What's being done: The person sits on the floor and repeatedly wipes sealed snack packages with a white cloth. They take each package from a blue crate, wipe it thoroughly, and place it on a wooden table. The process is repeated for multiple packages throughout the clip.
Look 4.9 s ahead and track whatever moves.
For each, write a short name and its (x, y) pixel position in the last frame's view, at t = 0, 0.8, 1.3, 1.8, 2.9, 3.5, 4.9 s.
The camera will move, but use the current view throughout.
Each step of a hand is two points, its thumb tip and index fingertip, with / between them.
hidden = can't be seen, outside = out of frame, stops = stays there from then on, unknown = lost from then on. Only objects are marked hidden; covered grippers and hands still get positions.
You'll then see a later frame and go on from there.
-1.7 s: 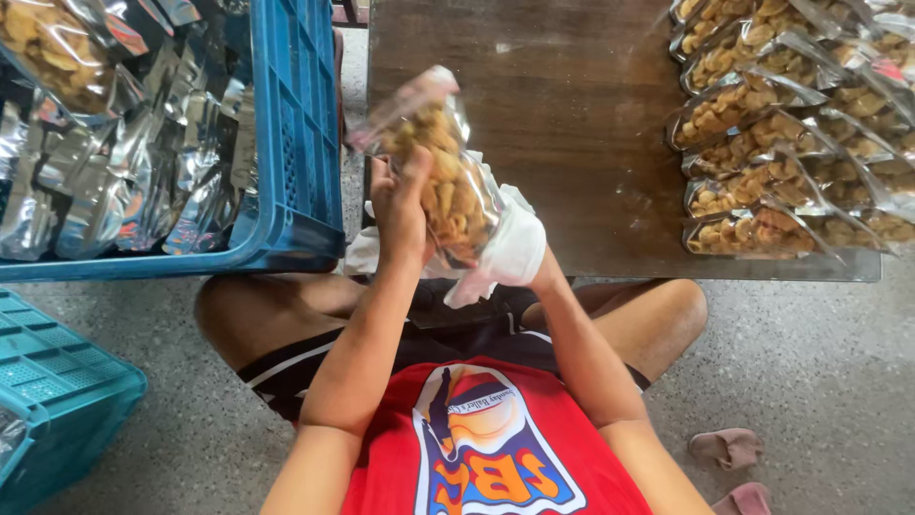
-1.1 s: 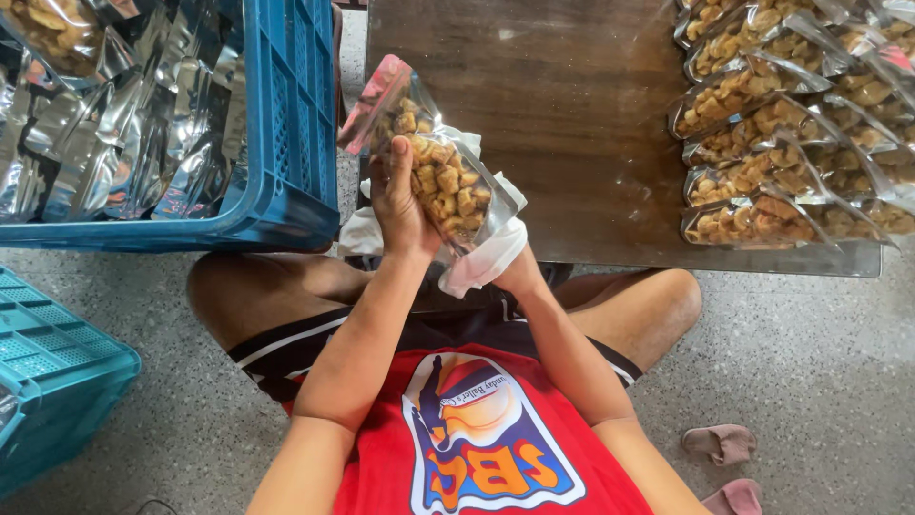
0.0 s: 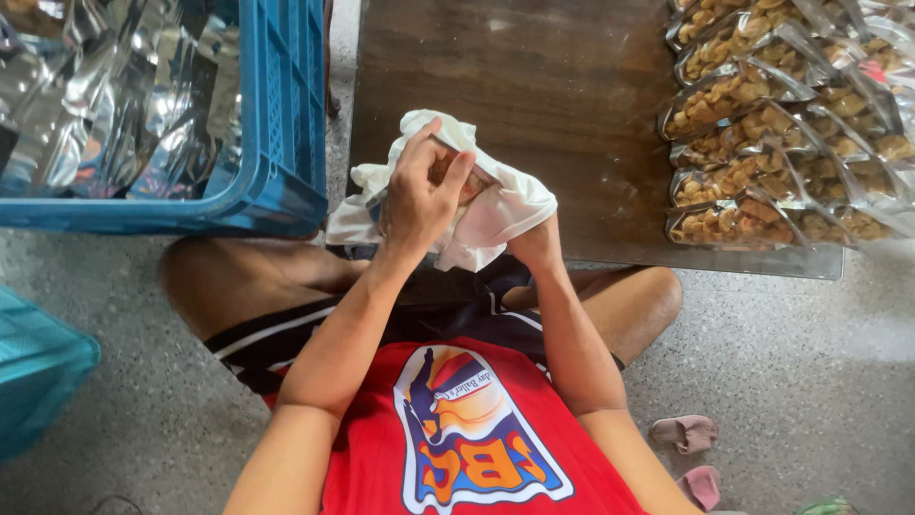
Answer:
white cloth: (493, 212) (496, 216) (482, 206) (506, 215) (494, 217) (482, 208) (517, 215)
clear and silver snack pouch: (455, 175) (456, 178) (449, 201) (468, 188) (469, 190) (460, 191) (574, 179)
left hand: (470, 159)/(451, 162) (470, 171)/(462, 175) (495, 232)/(454, 174) (461, 194)/(459, 191) (471, 170)/(454, 156) (468, 179)/(464, 184) (524, 178)/(509, 171)
right hand: (499, 199)/(498, 183) (497, 208)/(497, 193) (497, 213)/(488, 191) (542, 178)/(543, 160) (493, 202)/(496, 186) (487, 205)/(487, 195) (531, 226)/(532, 209)

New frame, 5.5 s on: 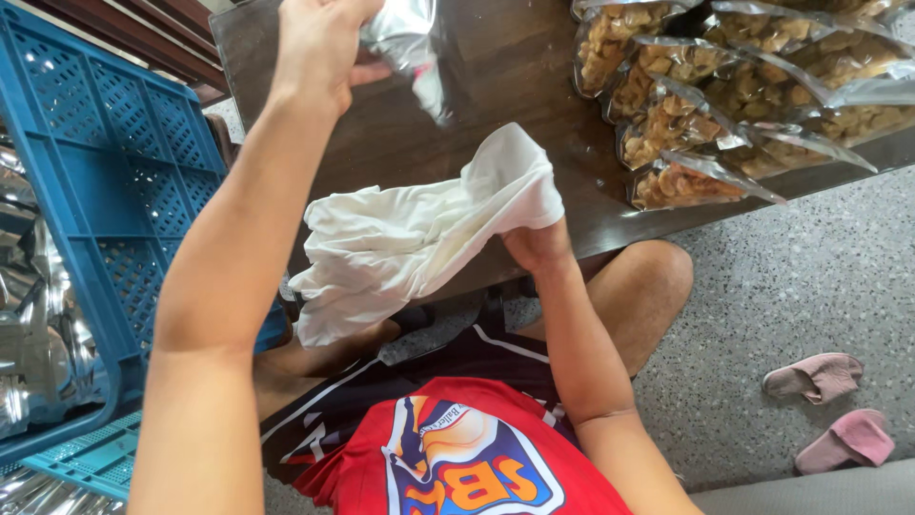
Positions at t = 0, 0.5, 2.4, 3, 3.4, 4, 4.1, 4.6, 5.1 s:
white cloth: (429, 236) (446, 219) (44, 332) (121, 322) (259, 290) (337, 274) (344, 281) (356, 213) (361, 253)
clear and silver snack pouch: (410, 50) hidden outside outside outside outside hidden hidden hidden
clear and silver snack pouch: hidden hidden outside (168, 328) (263, 304) (208, 258) (227, 238) (267, 247) (269, 252)
left hand: outside/(372, 11) outside outside (137, 334)/(132, 300) (263, 303)/(268, 304) (230, 301)/(168, 254) (222, 258)/(198, 235) (216, 252)/(249, 215) (205, 255)/(252, 215)
right hand: (541, 180)/(504, 161) (505, 185)/(487, 170) (86, 388)/outside (119, 368)/(57, 333) (245, 325)/(209, 291) (317, 302)/(300, 273) (326, 309)/(321, 270) (354, 233)/(339, 223) (344, 279)/(336, 253)

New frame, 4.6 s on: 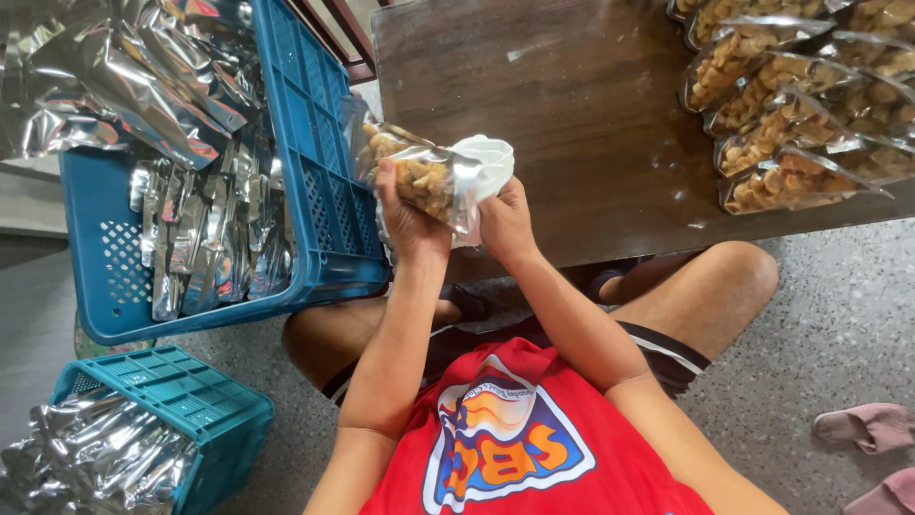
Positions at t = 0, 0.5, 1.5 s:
white cloth: (483, 166) (485, 194) (461, 201)
clear and silver snack pouch: (412, 172) (416, 173) (455, 209)
left hand: (381, 159)/(405, 142) (376, 156)/(411, 140) (470, 242)/(460, 189)
right hand: (477, 182)/(466, 172) (465, 214)/(465, 190) (511, 187)/(503, 188)

